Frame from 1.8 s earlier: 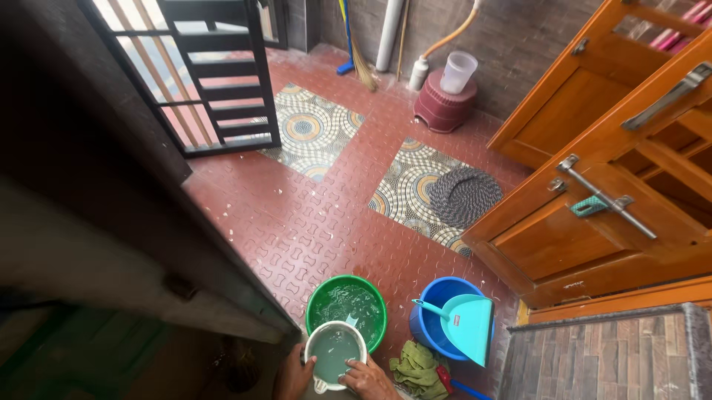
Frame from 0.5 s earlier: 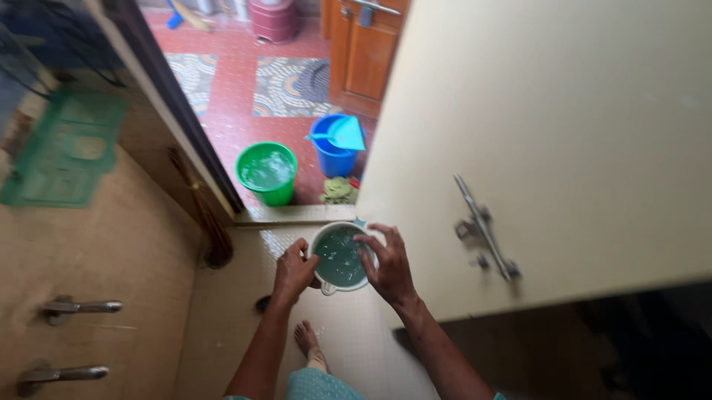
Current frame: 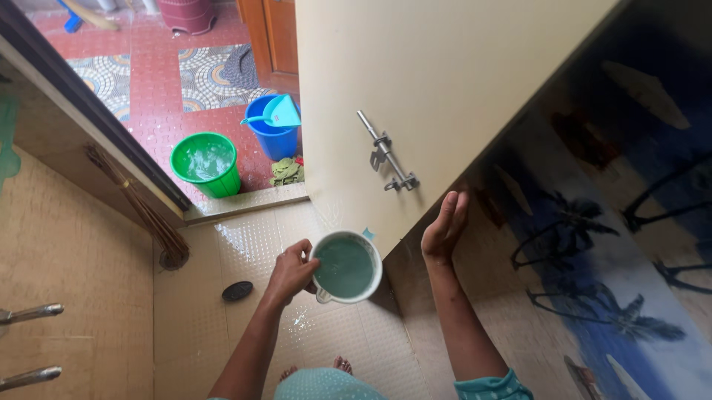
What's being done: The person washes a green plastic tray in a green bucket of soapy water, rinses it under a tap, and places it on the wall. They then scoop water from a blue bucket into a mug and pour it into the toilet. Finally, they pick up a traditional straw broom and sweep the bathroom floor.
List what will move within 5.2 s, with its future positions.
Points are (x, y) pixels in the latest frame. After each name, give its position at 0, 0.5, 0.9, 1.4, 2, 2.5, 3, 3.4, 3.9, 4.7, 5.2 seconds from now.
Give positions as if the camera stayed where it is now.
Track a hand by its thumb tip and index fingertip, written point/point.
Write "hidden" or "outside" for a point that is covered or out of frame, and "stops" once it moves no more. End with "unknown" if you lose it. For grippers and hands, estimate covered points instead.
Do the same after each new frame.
teal plastic mug with white rim: (345, 268) (378, 302) (392, 260) (435, 298) (450, 257) (455, 258) (426, 247) (434, 251) (466, 222) (440, 217) (460, 240)
cream door with metal bolt: (417, 111) (344, 116) (246, 123) stops
left hand: (313, 263)/(313, 261) (351, 286)/(350, 283) (368, 254)/(366, 251) (404, 276)/(403, 276) (398, 222)/(396, 193) (435, 225)/(427, 192) (415, 214)/(387, 182) (390, 201)/(394, 182) (417, 194)/(409, 184) (394, 192)/(407, 191) (399, 186)/(394, 187)
right hand: (456, 193)/(450, 179) (409, 223)/(394, 226) (382, 267)/(390, 268) (439, 338)/(438, 330) (450, 289)/(459, 282) (452, 289)/(463, 283) (424, 265)/(435, 259) (433, 268)/(444, 263) (464, 240)/(481, 235) (442, 230)/(454, 226) (452, 222)/(465, 215)

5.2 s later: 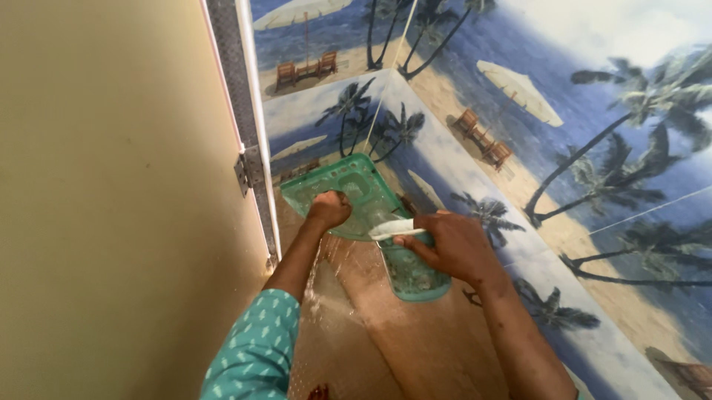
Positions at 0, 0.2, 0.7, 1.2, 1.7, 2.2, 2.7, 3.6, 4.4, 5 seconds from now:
teal plastic mug with white rim: (412, 261) (402, 235) (412, 286) (392, 208) (405, 260) (411, 278) (402, 288) (367, 273) (314, 294) (306, 304)
small translucent green cup: (354, 187) hidden hidden hidden (342, 194) (344, 169) (340, 162) (353, 186) stops
left hand: (348, 204)/(343, 205) (357, 197)/(350, 190) (357, 187)/(349, 179) (352, 183)/(350, 170) (330, 168)/(331, 181) (313, 161)/(324, 161) (310, 154)/(320, 153) (372, 255)/(369, 247) (315, 301)/(310, 290) (305, 306)/(300, 299)
right hand: (399, 245)/(412, 233) (401, 248)/(413, 236) (387, 263)/(400, 251) (380, 177)/(394, 177) (372, 231)/(388, 224) (380, 240)/(398, 245) (376, 255)/(392, 253) (367, 274)/(365, 267) (327, 257)/(338, 221) (329, 239)/(333, 216)

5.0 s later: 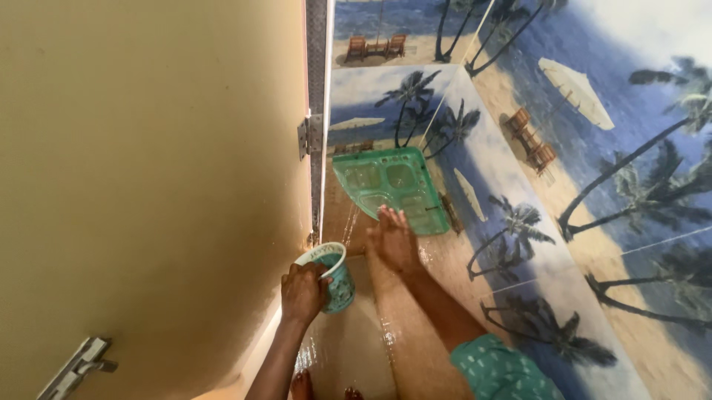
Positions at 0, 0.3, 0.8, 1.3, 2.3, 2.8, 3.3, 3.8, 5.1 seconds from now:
teal plastic mug with white rim: (329, 277) (330, 274) (316, 264) (326, 265) (340, 271) (346, 268) (368, 277) (352, 274) outside
small white and pink sachet: hidden hidden hidden hidden hidden hidden (368, 190) (397, 175) hidden
left hand: (328, 278)/(326, 270) (328, 276)/(327, 267) (316, 268)/(316, 259) (324, 264)/(323, 256) (341, 270)/(340, 263) (351, 269)/(350, 259) (347, 155)/(361, 168) (357, 194)/(361, 190) (238, 370)/(241, 354)
right hand: (368, 225)/(378, 206) (353, 189)/(368, 171) (352, 207)/(369, 180) (362, 223)/(370, 193) (367, 227)/(395, 198) (372, 276)/(361, 257) (377, 276)/(379, 268) (359, 263)/(358, 256) (249, 387)/(237, 382)

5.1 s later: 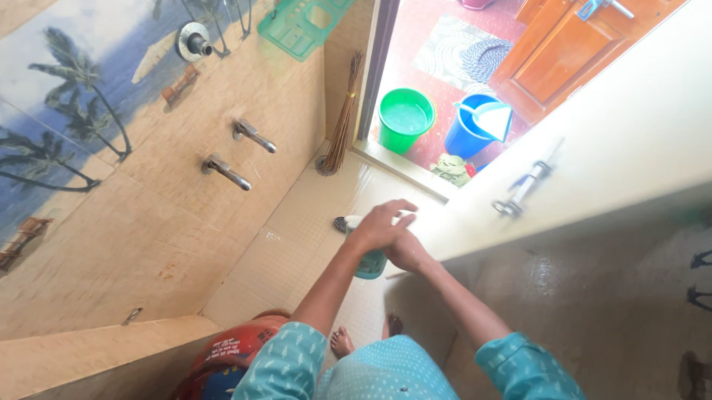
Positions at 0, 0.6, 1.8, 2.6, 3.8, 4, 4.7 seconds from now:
teal plastic mug with white rim: (368, 254) (364, 227) (432, 72) (404, 117) (394, 56) (366, 71) (293, 102)
left hand: (410, 218)/(412, 211) (357, 231)/(359, 211) (415, 80)/(417, 68) (405, 113)/(405, 108) (348, 102)/(344, 102) (319, 123)/(316, 123) (269, 192)/(262, 193)
right hand: (383, 244)/(377, 235) (373, 222)/(370, 213) (435, 77)/(435, 77) (409, 113)/(413, 114) (417, 57)/(410, 59) (390, 66)/(380, 69) (305, 92)/(293, 94)

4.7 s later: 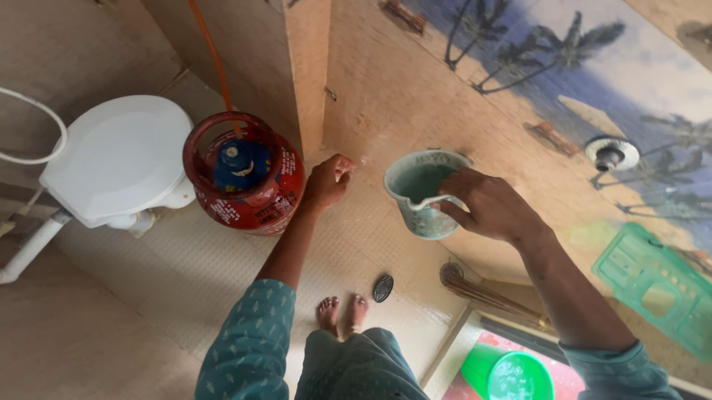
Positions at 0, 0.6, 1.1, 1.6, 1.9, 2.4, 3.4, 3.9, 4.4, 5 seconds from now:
teal plastic mug with white rim: (427, 193) (339, 135) outside (16, 34) (213, 78) (506, 310) (500, 399) (475, 379) (485, 383) outside
left hand: (350, 173)/(350, 166) (295, 136)/(290, 123) (134, 126)/(129, 115) (130, 109)/(118, 92) (253, 128)/(248, 109) (448, 266)/(457, 263) (490, 399)/(507, 395) (478, 383)/(492, 378) (473, 385)/(479, 383) (523, 383)/(529, 364)
right hand: (438, 208)/(441, 196) (339, 103)/(345, 101) outside outside (233, 78)/(251, 68) (513, 315)/(521, 305) outside (474, 379)/(483, 397) (467, 384)/(469, 379) outside

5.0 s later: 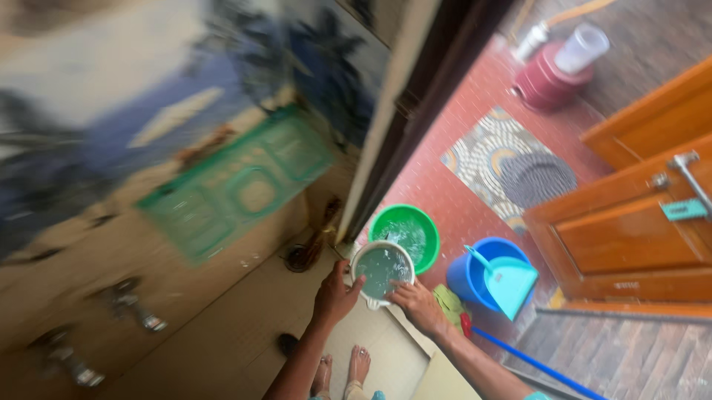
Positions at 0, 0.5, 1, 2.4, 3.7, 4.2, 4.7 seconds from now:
teal plastic mug with white rim: (382, 272) (238, 376) outside hidden hidden outside outside
left hand: (362, 279)/(349, 263) outside/(201, 391) outside unknown
right hand: (400, 303)/(388, 298) (259, 388)/(256, 381) outside unknown

